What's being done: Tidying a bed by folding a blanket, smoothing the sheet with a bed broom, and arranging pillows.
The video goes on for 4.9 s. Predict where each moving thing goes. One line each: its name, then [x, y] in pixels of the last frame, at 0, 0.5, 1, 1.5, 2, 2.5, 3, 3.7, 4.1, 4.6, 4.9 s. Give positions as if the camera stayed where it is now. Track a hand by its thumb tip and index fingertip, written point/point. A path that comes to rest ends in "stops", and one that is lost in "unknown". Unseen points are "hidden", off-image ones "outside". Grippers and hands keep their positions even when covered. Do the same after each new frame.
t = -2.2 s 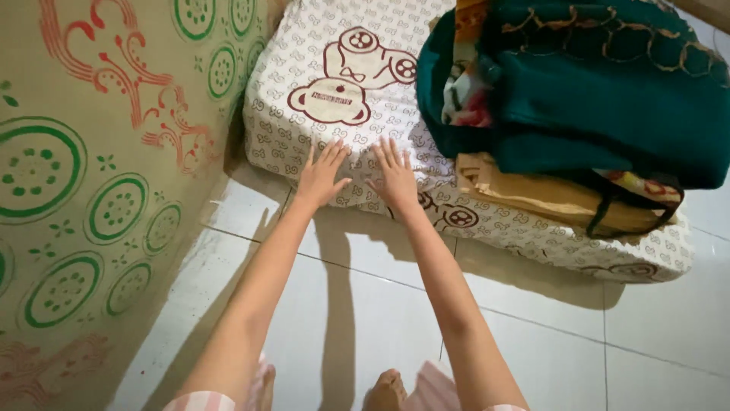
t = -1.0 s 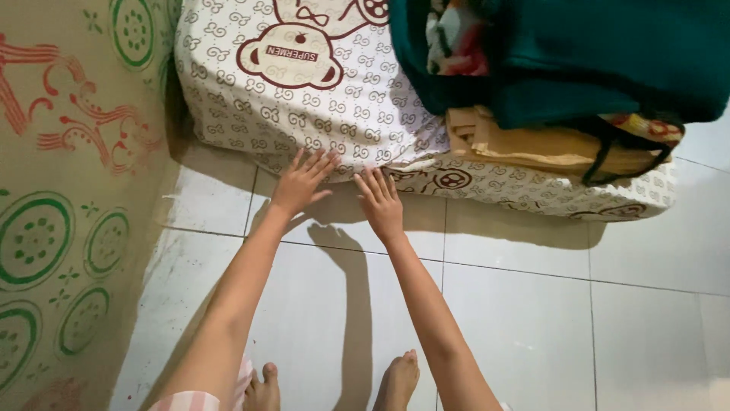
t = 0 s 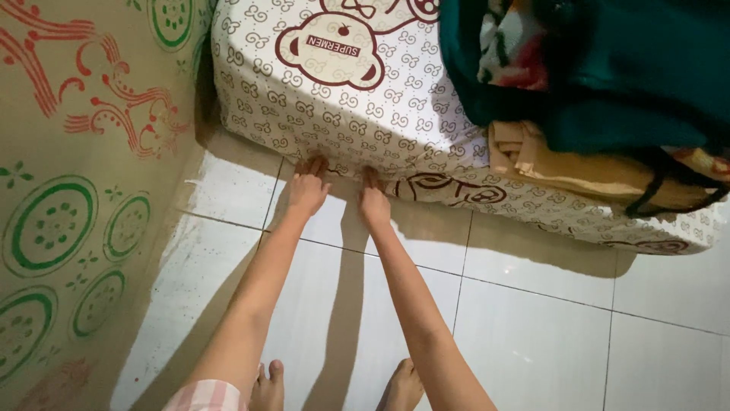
white bear-print bed sheet: [399, 108] [396, 117] [385, 122] [380, 125] [414, 147] [419, 140] [435, 136] [431, 121] [416, 124] [432, 120] [436, 124]
left hand: [330, 186]/[316, 189] [327, 189]/[324, 171] [308, 200]/[297, 177] [298, 189]/[295, 179] [289, 180]/[263, 157] [277, 187]/[260, 166] [276, 152]/[286, 142] [272, 155]/[257, 140] [297, 113]/[272, 112] [311, 108]/[307, 120] [316, 108]/[307, 117]
right hand: [361, 191]/[368, 167] [349, 194]/[354, 183] [360, 219]/[369, 195] [361, 202]/[365, 204] [302, 217]/[297, 193] [289, 201]/[290, 188] [302, 196]/[289, 174] [275, 146]/[271, 122] [304, 139]/[320, 115] [329, 132]/[329, 123] [327, 129]/[326, 122]

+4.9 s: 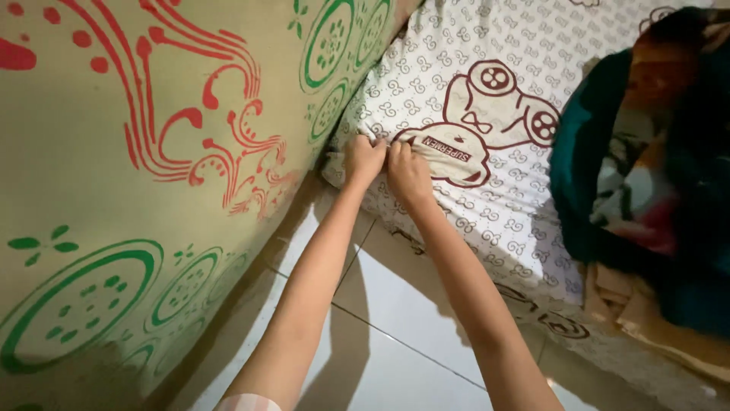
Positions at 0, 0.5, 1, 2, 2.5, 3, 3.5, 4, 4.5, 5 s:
stack of folded green and tan blankets: [650, 183] [650, 183] [650, 183] [650, 183] [650, 183] [650, 183] [650, 183] [702, 153] [682, 135] outside
white bear-print bed sheet: [502, 166] [447, 153] [440, 163] [446, 186] [452, 177] [437, 167] [555, 214] stops
left hand: [384, 139]/[373, 146] [373, 169]/[351, 150] [438, 263]/[443, 237] [396, 254]/[388, 242] [386, 235]/[382, 221] [471, 268]/[468, 268] [582, 224]/[633, 229] [593, 155]/[626, 144] [577, 115]/[613, 93] [581, 198]/[604, 136]
right hand: [392, 159]/[392, 152] [401, 192]/[405, 167] [487, 271]/[492, 252] [437, 263]/[449, 249] [428, 256]/[437, 238] [524, 289]/[514, 269] [635, 255]/[695, 244] [647, 188]/[668, 158] [642, 152]/[659, 120] [609, 192]/[651, 144]

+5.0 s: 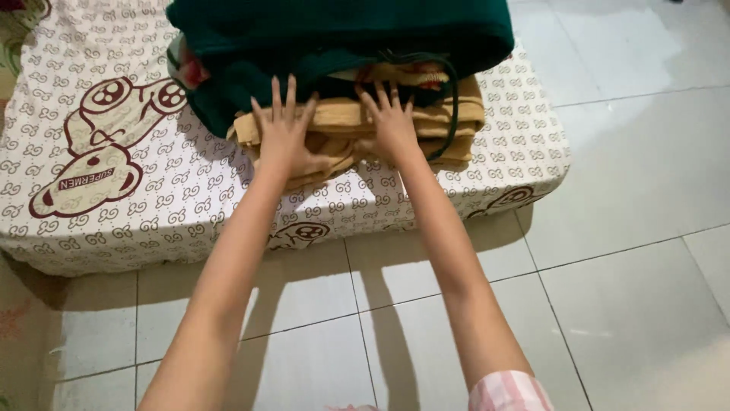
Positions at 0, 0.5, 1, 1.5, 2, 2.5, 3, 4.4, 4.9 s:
stack of folded green and tan blankets: [342, 69] [334, 41] [338, 28] [307, 49] [315, 107] stops
white bear-print bed sheet: [240, 183] [240, 183] [240, 183] [240, 183] [296, 186] [298, 187] [299, 188] [287, 182] [278, 180]
left hand: [329, 158]/[312, 96] [271, 89]/[294, 37] [284, 72]/[298, 22] [290, 107]/[284, 65] [365, 192]/[365, 174] [360, 194]/[367, 177] [361, 253]/[355, 248] [264, 260]/[256, 249] [246, 276]/[246, 280]
right hand: [362, 141]/[364, 85] [438, 76]/[395, 38] [418, 55]/[397, 16] [398, 86]/[385, 40] [418, 181]/[415, 164] [430, 180]/[422, 170] [435, 217]/[436, 203] [286, 257]/[286, 238] [284, 257]/[282, 243]

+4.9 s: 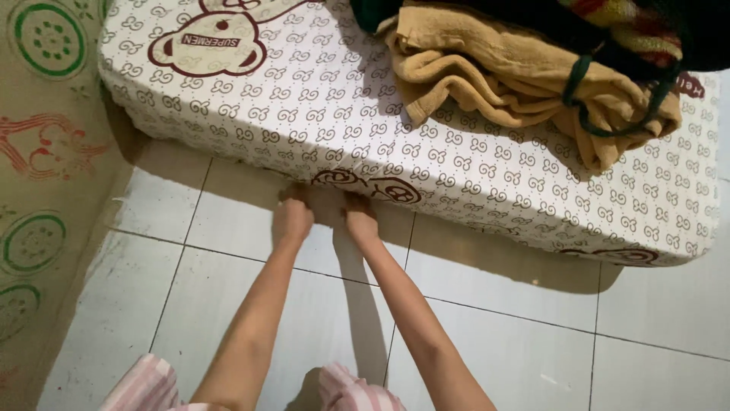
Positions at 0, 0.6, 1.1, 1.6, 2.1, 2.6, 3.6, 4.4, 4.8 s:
white bear-print bed sheet: [376, 126] [384, 126] [384, 132] [383, 131] [386, 130] outside stops
left hand: [305, 212]/[302, 215] [253, 181]/[243, 154] [267, 198]/[259, 196] [303, 198]/[303, 181] [310, 202]/[309, 187] [362, 215]/[367, 209] [499, 201]/[506, 185] outside unknown
right hand: [345, 207]/[346, 192] [299, 206]/[297, 177] [302, 214]/[308, 186] [333, 213]/[340, 191] [330, 206]/[341, 189] [438, 229]/[442, 214] [554, 204]/[549, 194] outside unknown

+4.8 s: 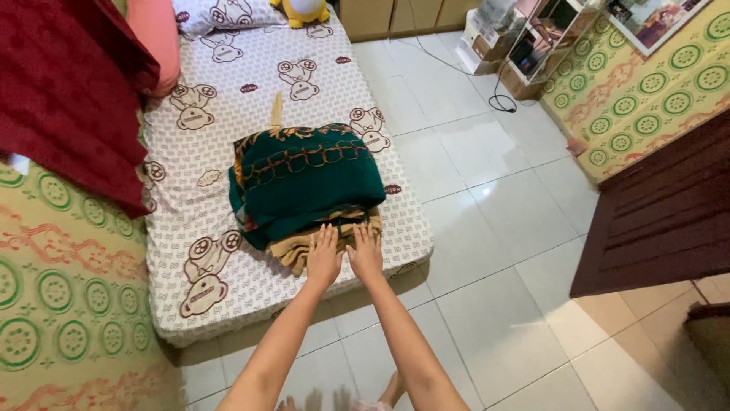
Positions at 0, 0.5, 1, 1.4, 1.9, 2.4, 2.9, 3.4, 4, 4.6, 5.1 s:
left hand: [343, 250]/[335, 226] [413, 181]/[408, 164] [438, 114]/[429, 95] [449, 78]/[442, 63] [465, 15]/outside outside outside outside outside outside outside
right hand: [345, 246]/[355, 223] [412, 182]/[416, 160] [440, 116]/[440, 93] [456, 76]/[454, 55] [472, 9]/outside outside outside outside outside outside outside

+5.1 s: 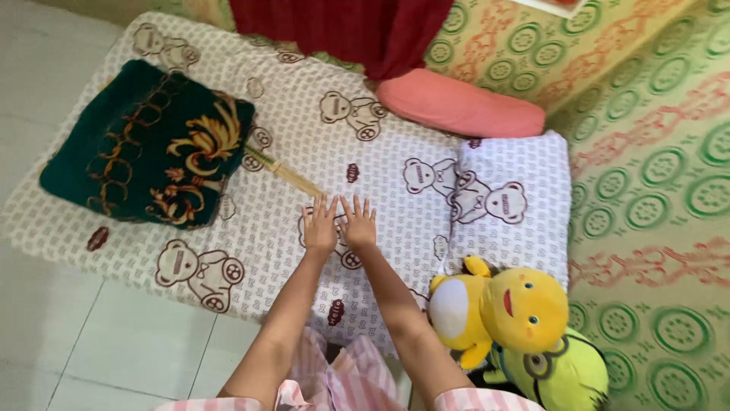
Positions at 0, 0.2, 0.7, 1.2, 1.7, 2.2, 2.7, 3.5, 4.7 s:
straw bed broom: [283, 172] [283, 172] [283, 172] [281, 140] [305, 138] [427, 128] [478, 171] [480, 153] [449, 138]
left hand: [336, 221]/[336, 194] [323, 203]/[326, 177] [306, 159]/[306, 140] [316, 150]/[315, 134] [347, 141]/[349, 138] [430, 118]/[430, 119] [434, 142]/[432, 146] [427, 150]/[420, 143] [397, 149]/[392, 136]
right hand: [337, 221]/[343, 195] [328, 201]/[331, 176] [319, 158]/[320, 140] [321, 170]/[322, 152] [364, 145]/[371, 137] [401, 169]/[428, 158] [458, 178]/[474, 169] [455, 167]/[469, 160] [433, 154]/[439, 152]

